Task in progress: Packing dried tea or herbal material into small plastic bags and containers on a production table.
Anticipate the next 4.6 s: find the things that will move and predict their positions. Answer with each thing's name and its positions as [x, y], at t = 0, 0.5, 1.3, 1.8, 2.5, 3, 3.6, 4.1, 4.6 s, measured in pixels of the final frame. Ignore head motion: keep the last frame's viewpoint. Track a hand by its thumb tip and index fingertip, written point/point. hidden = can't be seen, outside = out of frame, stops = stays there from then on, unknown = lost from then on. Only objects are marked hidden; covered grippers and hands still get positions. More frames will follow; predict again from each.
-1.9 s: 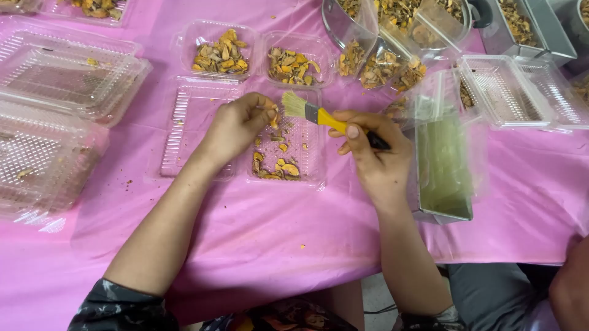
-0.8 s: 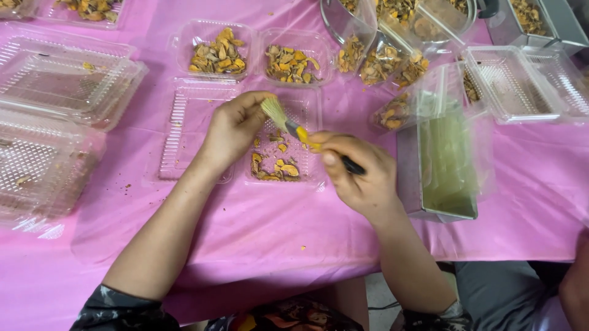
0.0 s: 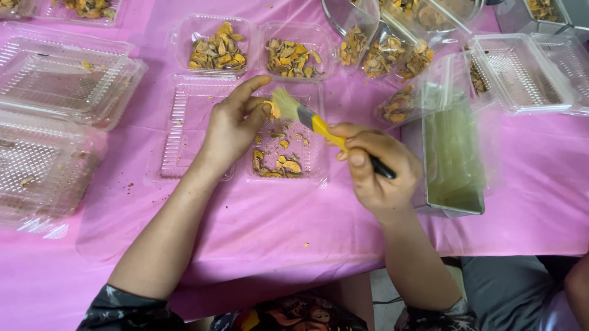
yellow-handled brush: [327, 131] [347, 122] [343, 124] [341, 125] [319, 142] [348, 136] [357, 126] [343, 112] [330, 137]
dried orange herb slice: hidden hidden hidden hidden [275, 85] [288, 53] hidden hidden hidden
dried orange herb slice: [293, 166] [293, 166] [293, 166] [293, 166] [293, 166] [293, 166] [293, 166] [279, 94] [276, 73]
left hand: [267, 110]/[270, 78] [290, 56]/[299, 51] [280, 139]/[278, 133] [276, 131]/[270, 132] [265, 88]/[279, 81] [285, 57]/[290, 54] [289, 174]/[290, 161] [280, 102]/[280, 92] [282, 80]/[277, 72]
right hand: [354, 148]/[345, 145] [357, 125]/[351, 119] [352, 117]/[345, 121] [349, 118]/[343, 122] [340, 147]/[333, 155] [372, 138]/[355, 131] [381, 119]/[361, 117] [385, 128]/[365, 125] [348, 126]/[334, 131]

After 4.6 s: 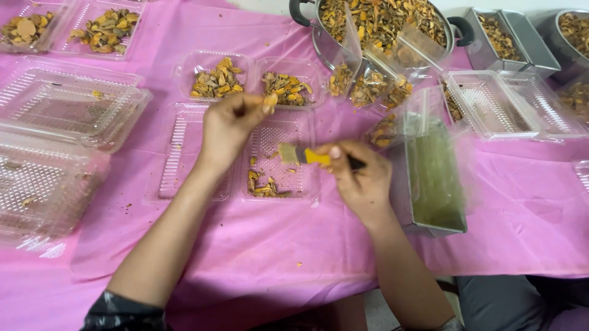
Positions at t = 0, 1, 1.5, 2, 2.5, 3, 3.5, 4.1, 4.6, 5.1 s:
yellow-handled brush: [318, 158] [321, 156] [338, 131] [335, 156] [347, 145] [342, 150] [338, 150] stops
left hand: [275, 107]/[271, 101] [256, 187]/[248, 183] [270, 123]/[277, 121] [267, 133]/[270, 138] [293, 87]/[272, 86] [262, 201]/[265, 172] [253, 187]/[241, 172] [259, 171]/[261, 170] [247, 188]/[245, 177] [261, 200]/[260, 177]
right hand: [335, 148]/[323, 153] [329, 144]/[322, 149] [392, 138]/[371, 141] [378, 143]/[358, 156] [365, 130]/[349, 135] [360, 131]/[343, 140] [354, 131]/[341, 142] [350, 133]/[336, 146] [347, 137]/[335, 147] [345, 137]/[335, 148]

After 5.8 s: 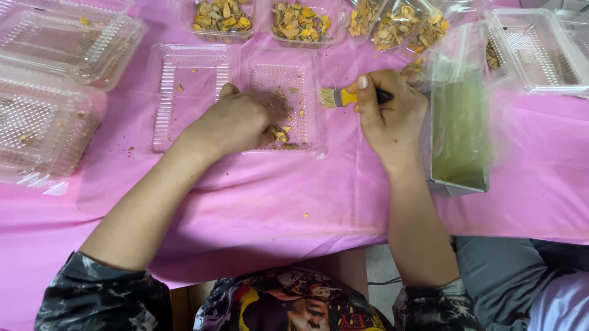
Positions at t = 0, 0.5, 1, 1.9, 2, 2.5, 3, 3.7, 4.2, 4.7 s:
yellow-handled brush: [352, 97] [364, 85] [297, 99] [315, 85] [321, 82] [305, 108] [375, 61] [348, 77] stops
dried orange herb slice: hidden [280, 88] [274, 90] [264, 94] [263, 97] [262, 96] hidden hidden hidden hidden
left hand: [269, 137]/[273, 125] [280, 97]/[283, 88] [262, 81]/[271, 79] [263, 95]/[269, 87] [263, 98]/[268, 91] [262, 98]/[260, 93] [286, 14]/[286, 23] [274, 114]/[269, 116] [289, 152]/[287, 105] [291, 120]/[280, 112]
right hand: [362, 76]/[351, 90] [419, 83]/[391, 89] [314, 111]/[310, 114] [342, 79]/[326, 79] [354, 73]/[337, 81] [309, 93]/[307, 100] [414, 45]/[389, 50] [358, 62]/[355, 69] [357, 61]/[354, 69] [356, 61]/[356, 74]

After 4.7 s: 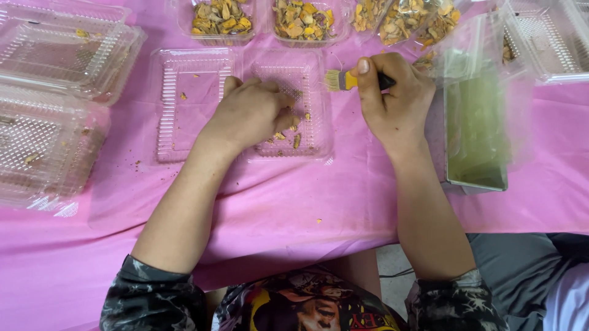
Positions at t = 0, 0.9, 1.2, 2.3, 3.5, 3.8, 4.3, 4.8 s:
yellow-handled brush: [354, 80] [364, 72] [368, 67] [386, 82] [338, 82] [339, 80] [340, 81] [365, 69]
dried orange herb slice: hidden [293, 107] [280, 61] [264, 37] hidden hidden hidden hidden
left hand: [297, 122]/[285, 114] [290, 115]/[280, 117] [289, 70]/[293, 58] [266, 40]/[241, 60] [286, 124]/[278, 122] [290, 108]/[285, 109] [298, 114]/[292, 110] [285, 91]/[287, 87]
right hand: [366, 61]/[365, 73] [394, 47]/[382, 60] [438, 51]/[409, 65] [423, 63]/[388, 67] [342, 74]/[338, 81] [343, 73]/[339, 79] [342, 74]/[339, 79] [401, 58]/[370, 70]

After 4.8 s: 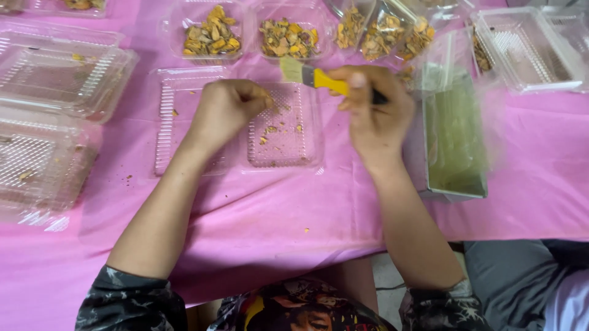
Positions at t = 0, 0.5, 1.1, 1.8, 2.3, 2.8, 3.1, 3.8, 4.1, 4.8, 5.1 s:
yellow-handled brush: [331, 84] [307, 100] [329, 89] [311, 108] [311, 124] [308, 134] [318, 127] [324, 123] [302, 120] [349, 98] [347, 94]
dried orange herb slice: [270, 101] [257, 80] hidden hidden hidden hidden hidden hidden hidden hidden hidden
dried orange herb slice: hidden hidden hidden hidden hidden hidden hidden hidden [252, 92] [281, 13] hidden
left hand: [267, 106]/[270, 102] [261, 78]/[261, 70] [259, 140]/[254, 123] [266, 136]/[256, 129] [274, 142]/[271, 135] [276, 147]/[270, 138] [284, 137]/[274, 133] [266, 134]/[262, 142] [258, 95]/[259, 88] [271, 38]/[274, 40] [280, 142]/[265, 118]
right hand: [361, 73]/[338, 85] [326, 92]/[318, 111] [346, 72]/[330, 81] [322, 97]/[312, 104] [312, 107]/[317, 118] [297, 125]/[310, 128] [310, 115]/[322, 120] [320, 110]/[331, 117] [312, 130]/[304, 124] [361, 89]/[356, 96] [363, 82]/[348, 86]

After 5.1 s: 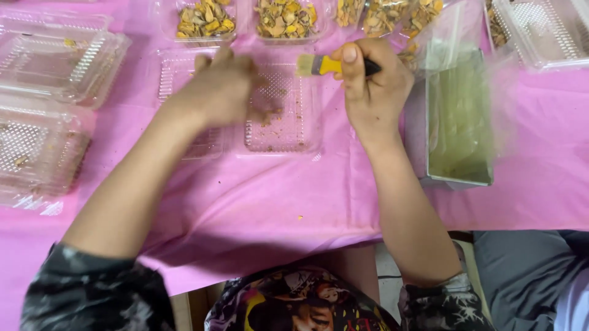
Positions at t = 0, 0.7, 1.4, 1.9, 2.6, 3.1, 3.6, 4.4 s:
yellow-handled brush: [335, 65] [315, 82] [300, 82] [349, 57] [439, 93] [341, 88] [286, 50] [289, 131]
clear ribbed clamshell tray: [237, 104] [237, 104] [237, 104] [237, 104] [237, 104] [229, 102] [193, 194] [46, 30]
rounded clamshell container of dried herbs: [245, 16] [245, 16] [245, 16] [245, 16] [245, 16] [245, 16] [238, 14] [244, 109]
left hand: [272, 122]/[258, 97] [273, 121]/[268, 113] [259, 47]/[262, 37] unknown
right hand: [350, 49]/[339, 57] [340, 55]/[321, 73] [335, 72]/[320, 72] [380, 52]/[364, 57] [455, 89]/[487, 72] [312, 66]/[312, 53] [248, 52]/[240, 29] [264, 133]/[261, 139]

